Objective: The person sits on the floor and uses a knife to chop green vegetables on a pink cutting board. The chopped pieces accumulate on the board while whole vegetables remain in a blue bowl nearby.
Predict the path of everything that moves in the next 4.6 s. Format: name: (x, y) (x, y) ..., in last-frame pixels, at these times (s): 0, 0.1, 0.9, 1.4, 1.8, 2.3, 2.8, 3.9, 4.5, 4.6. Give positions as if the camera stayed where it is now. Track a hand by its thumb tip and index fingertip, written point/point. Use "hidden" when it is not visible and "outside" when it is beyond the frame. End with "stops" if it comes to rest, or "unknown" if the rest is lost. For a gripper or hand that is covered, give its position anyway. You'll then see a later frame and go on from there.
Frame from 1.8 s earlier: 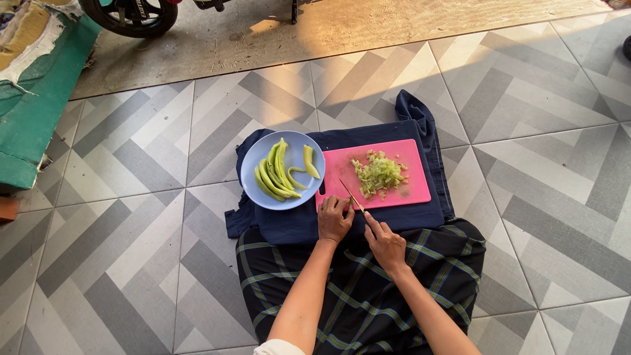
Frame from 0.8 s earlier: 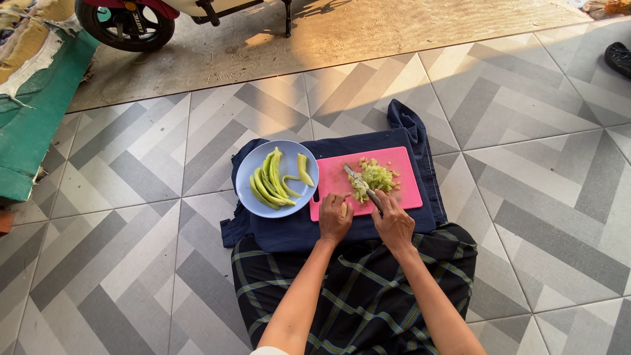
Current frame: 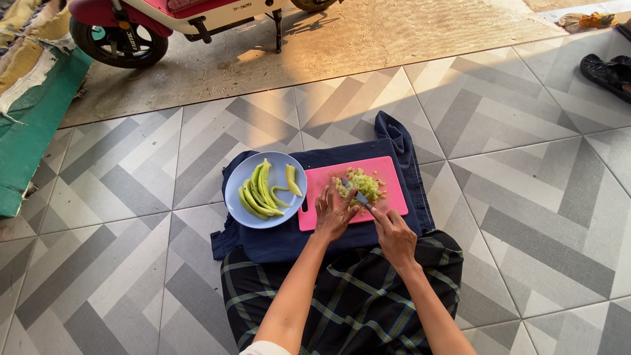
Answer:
small kitchen knife: (362, 199) (364, 202) (349, 211) (344, 211) (342, 215) (338, 209) (346, 216) stops
left hand: (358, 210)/(355, 190) (353, 206)/(346, 185) (336, 217)/(333, 210) (336, 213)/(334, 209) (335, 217)/(333, 212) stops
right hand: (377, 221)/(374, 207) (378, 223)/(375, 210) (357, 229)/(361, 218) (352, 237)/(354, 219) (350, 240)/(350, 222) (347, 234)/(346, 216) (356, 242)/(355, 225) (356, 240)/(354, 222) stops

